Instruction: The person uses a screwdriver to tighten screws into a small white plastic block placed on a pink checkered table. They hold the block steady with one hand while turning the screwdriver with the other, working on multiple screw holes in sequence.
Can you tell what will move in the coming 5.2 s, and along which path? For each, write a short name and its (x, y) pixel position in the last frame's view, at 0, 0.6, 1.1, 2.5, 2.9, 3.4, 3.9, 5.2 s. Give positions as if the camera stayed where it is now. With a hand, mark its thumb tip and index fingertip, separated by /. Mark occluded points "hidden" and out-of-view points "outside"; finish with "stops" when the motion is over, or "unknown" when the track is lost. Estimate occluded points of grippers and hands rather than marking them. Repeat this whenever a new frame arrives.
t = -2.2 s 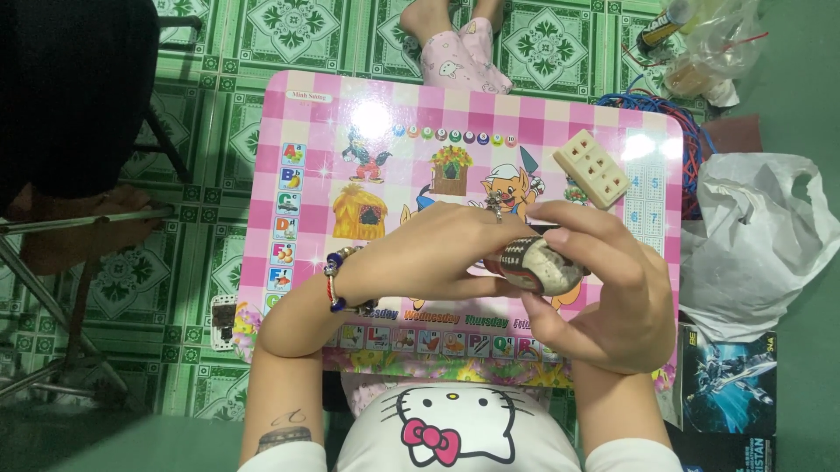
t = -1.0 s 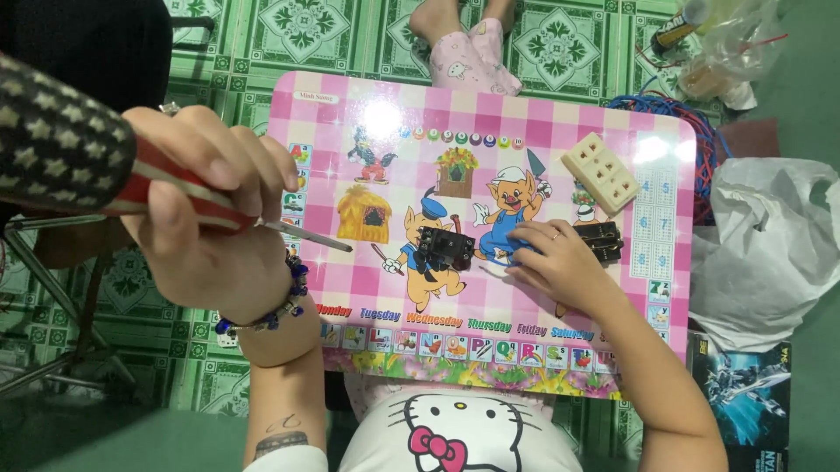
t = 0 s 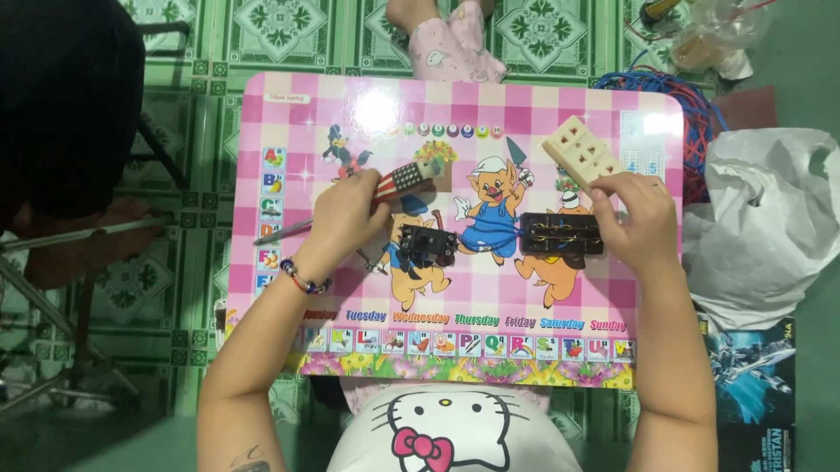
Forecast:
screwdriver with stars-and-stripes handle: (367, 197) (361, 197) (345, 179) stops
cream plastic socket cover: (583, 153) (583, 153) (583, 153) (580, 154) (579, 159) (513, 224) (481, 250) (476, 249)
black socket base with blue wires: (562, 235) (559, 235) (577, 232) (496, 244) (488, 248) (471, 251) hidden hidden
small black circuit breaker: (427, 245) (427, 245) (433, 245) (393, 195) stops
left hand: (383, 210)/(379, 193) (392, 205)/(394, 170) (445, 267)/(448, 224) (470, 279)/(483, 248) (461, 268)/(469, 252) (445, 270)/(458, 221) (440, 270)/(459, 216) (441, 271)/(467, 230)
right hand: (596, 187)/(592, 188) (572, 199)/(571, 199) (495, 251)/(497, 234) (573, 188)/(594, 154) (576, 187)/(592, 153) (527, 258)/(539, 197) (498, 274)/(491, 230) (491, 268)/(484, 228)

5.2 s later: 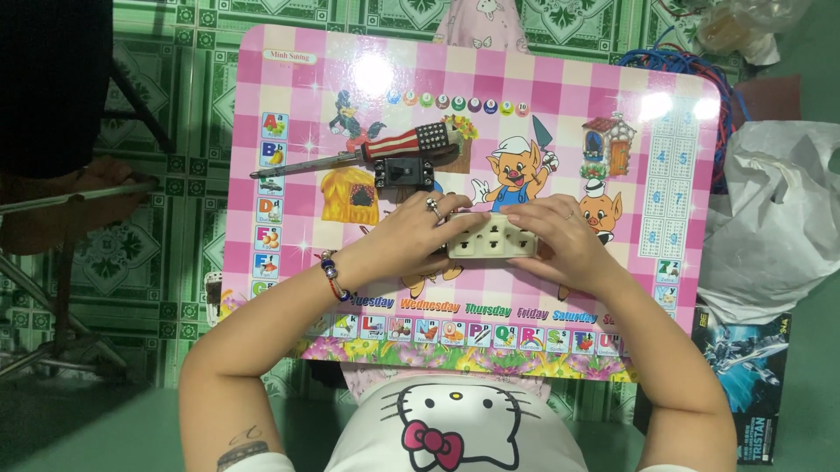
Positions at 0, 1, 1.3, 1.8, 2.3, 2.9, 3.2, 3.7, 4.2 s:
screwdriver with stars-and-stripes handle: (364, 153) (364, 153) (364, 153) (364, 153) (364, 153) (364, 153) (373, 152) (360, 142) (292, 138)
left hand: (451, 257)/(484, 216) (452, 257)/(483, 221) (452, 258)/(484, 223) (460, 272)/(486, 220) (464, 262)/(473, 226) (476, 280)/(482, 220) (407, 162)/(414, 151) (361, 153)/(349, 143) (292, 185)/(327, 166)
right hand: (505, 256)/(503, 216) (504, 265)/(502, 222) (501, 265)/(496, 233) (497, 266)/(496, 228) (496, 265)/(494, 223) (565, 181)/(559, 167) (550, 174)/(543, 158) (551, 195)/(548, 194) (506, 246)/(504, 246)

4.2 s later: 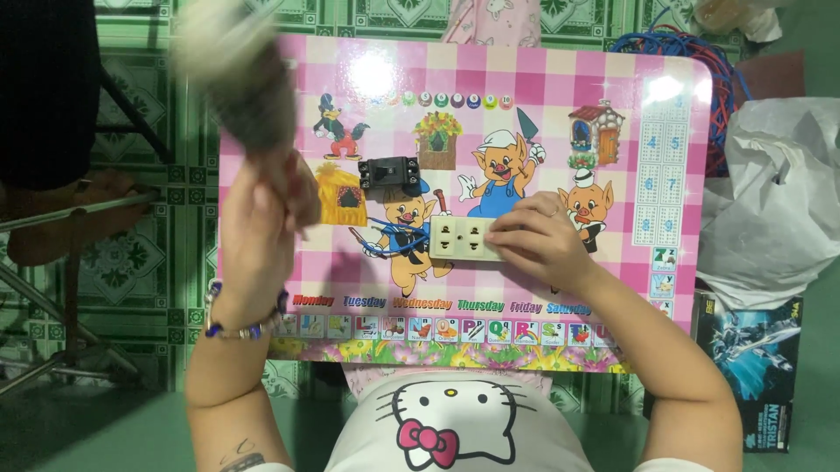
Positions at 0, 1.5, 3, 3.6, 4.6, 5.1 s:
screwdriver with stars-and-stripes handle: (266, 144) (492, 162) (549, 233) (559, 239) (553, 234) (550, 237)
cream plastic socket cover: (472, 239) (490, 243) (477, 240) stops
left hand: (263, 191)/(299, 171) (473, 177)/(505, 213) (508, 240)/(520, 227) (510, 256)/(516, 243) (509, 248)/(511, 239) (502, 249)/(514, 241)
right hand: (493, 241)/(490, 241) (483, 266)/(491, 225) (621, 270)/(656, 218) (554, 273)/(705, 232) (633, 277)/(696, 224) (588, 259)/(691, 232)

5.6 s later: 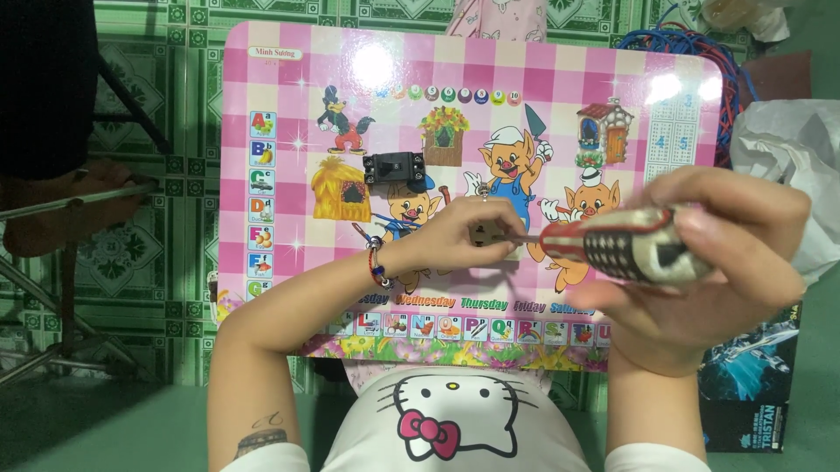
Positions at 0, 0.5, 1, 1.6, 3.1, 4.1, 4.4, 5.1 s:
right hand: (572, 294)/(697, 228) (654, 268)/(714, 218) (614, 247)/(702, 203) (664, 258)/(731, 190) (671, 308)/(722, 216) (650, 289)/(713, 176) (576, 271)/(697, 217) (580, 263)/(739, 227)

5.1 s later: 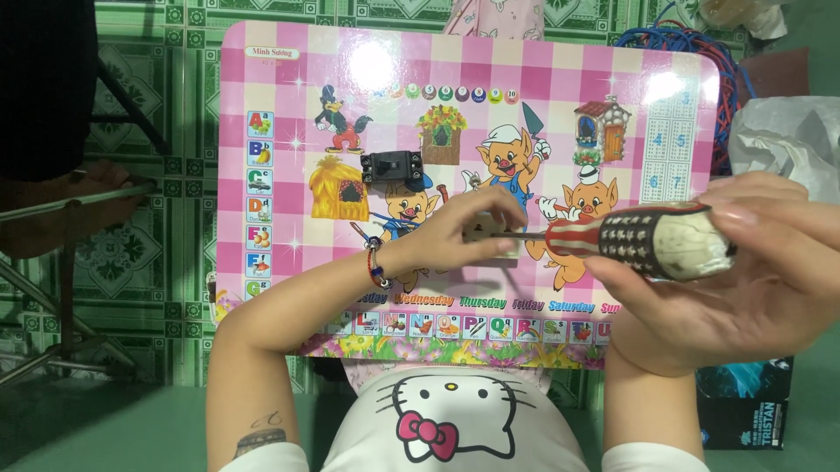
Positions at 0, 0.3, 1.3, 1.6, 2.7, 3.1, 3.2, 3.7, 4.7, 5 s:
screwdriver with stars-and-stripes handle: (575, 236) (585, 235) (571, 237) hidden hidden hidden hidden (606, 253) (556, 244) (560, 247)
left hand: (513, 244)/(524, 225) (499, 220)/(522, 212) (496, 215)/(519, 209) (504, 201)/(526, 195) (472, 230)/(473, 226) (475, 234)/(472, 233) (471, 233)/(468, 231) (463, 250)/(473, 226) (451, 242)/(478, 226) (453, 242)/(478, 226)
right hand: (578, 258)/(735, 220) (604, 254)/(764, 220) (565, 279)/(712, 223) unknown

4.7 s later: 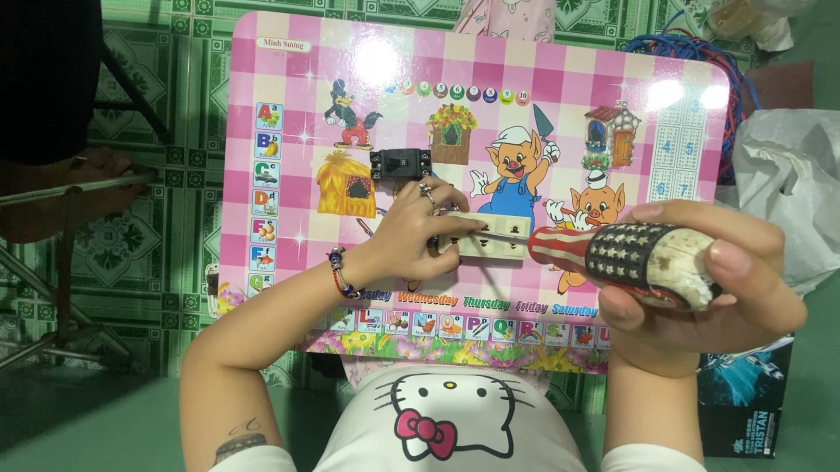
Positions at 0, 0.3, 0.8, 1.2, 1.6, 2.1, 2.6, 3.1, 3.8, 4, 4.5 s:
screwdriver with stars-and-stripes handle: (564, 248) (569, 251) (563, 248) (565, 251) (559, 251) (561, 253) (568, 257) (560, 257) (552, 260) (549, 262) (547, 249)
left hand: (453, 242)/(481, 227) (455, 242)/(481, 227) (454, 244)/(482, 227) (460, 242)/(482, 227) (469, 235)/(471, 230) (467, 236)/(469, 232) (468, 236)/(469, 232) (468, 235)/(469, 233) (463, 244)/(471, 234) (460, 236)/(473, 231) (456, 242)/(474, 230)
right hand: (612, 290)/(725, 261) (624, 303)/(744, 266) (612, 295)/(718, 261) (618, 310)/(728, 269) (608, 307)/(719, 270) (614, 314)/(730, 277) (622, 311)/(754, 288) (609, 314)/(729, 284) (599, 328)/(698, 297) (588, 329)/(687, 305) (633, 329)/(700, 261)

